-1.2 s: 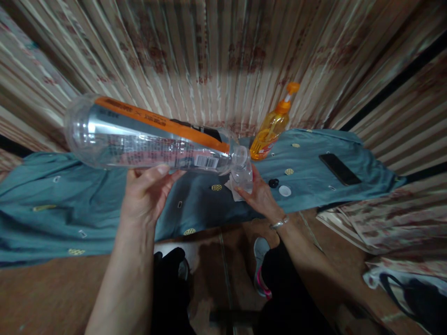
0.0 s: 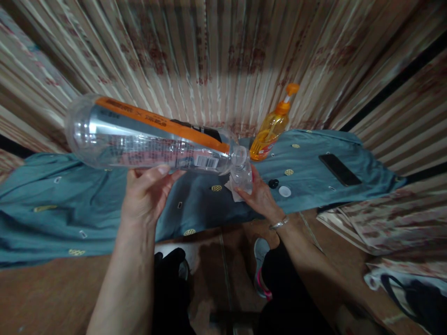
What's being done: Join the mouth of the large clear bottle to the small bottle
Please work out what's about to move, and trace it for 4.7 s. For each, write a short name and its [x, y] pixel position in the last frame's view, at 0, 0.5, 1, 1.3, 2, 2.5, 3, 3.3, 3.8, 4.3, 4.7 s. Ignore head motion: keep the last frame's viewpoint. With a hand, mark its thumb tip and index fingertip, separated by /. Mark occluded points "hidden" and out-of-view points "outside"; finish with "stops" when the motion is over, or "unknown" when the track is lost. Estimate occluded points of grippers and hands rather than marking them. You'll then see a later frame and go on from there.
large clear bottle with orange and silver label: [154, 139] [156, 141] [164, 145] [163, 146] [163, 149] [164, 147] [169, 148] [166, 152] [168, 154] stops
left hand: [177, 169]/[156, 164] [176, 167]/[154, 161] [175, 168]/[155, 155] [175, 168]/[158, 157] [173, 168]/[154, 148] [174, 166]/[159, 153] [177, 164]/[165, 158] [174, 169]/[158, 152] [178, 169]/[163, 156] [175, 173]/[159, 164] [176, 174]/[161, 165]

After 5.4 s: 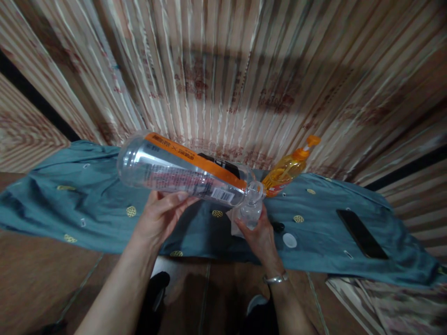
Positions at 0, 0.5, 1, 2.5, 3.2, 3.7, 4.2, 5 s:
left hand: [192, 191]/[185, 180] [194, 191]/[188, 176] [193, 192]/[187, 177] [197, 192]/[184, 163] [197, 191]/[185, 165] [197, 191]/[185, 173] [198, 191]/[188, 171] [200, 196]/[187, 166]

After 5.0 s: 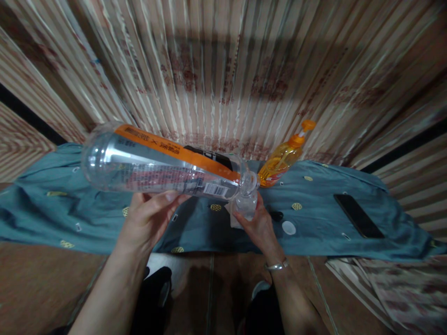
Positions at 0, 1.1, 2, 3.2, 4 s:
left hand: [186, 192]/[173, 162] [186, 191]/[171, 171] [183, 187]/[171, 152] [186, 189]/[166, 149] [183, 187]/[168, 153]

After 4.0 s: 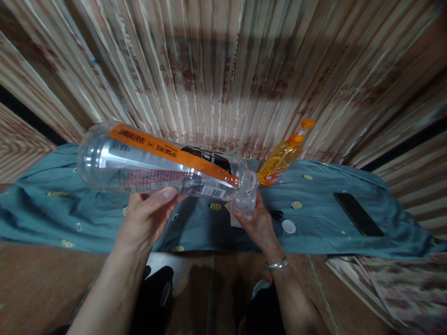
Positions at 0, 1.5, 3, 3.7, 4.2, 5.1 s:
left hand: [182, 186]/[166, 152] [179, 183]/[165, 166] [181, 184]/[168, 183] [183, 185]/[170, 185] [186, 184]/[174, 180] [186, 183]/[173, 181]

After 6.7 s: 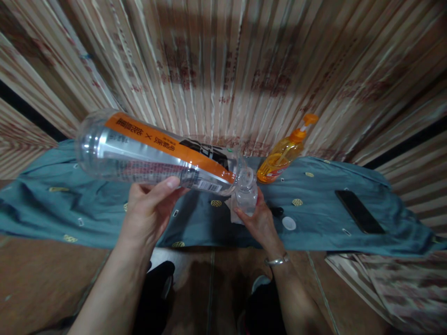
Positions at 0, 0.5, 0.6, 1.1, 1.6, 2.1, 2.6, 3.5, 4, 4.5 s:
left hand: [187, 175]/[175, 175] [186, 176]/[177, 174] [187, 176]/[177, 174] [187, 178]/[172, 173] [189, 179]/[171, 165] [189, 178]/[169, 152] [189, 179]/[169, 159] [193, 180]/[171, 163] [193, 179]/[171, 150] [192, 180]/[173, 157]

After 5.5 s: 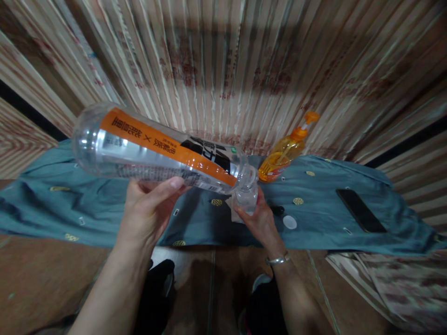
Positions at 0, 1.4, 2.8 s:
left hand: [192, 179]/[171, 147] [190, 175]/[173, 148] [190, 177]/[176, 173]

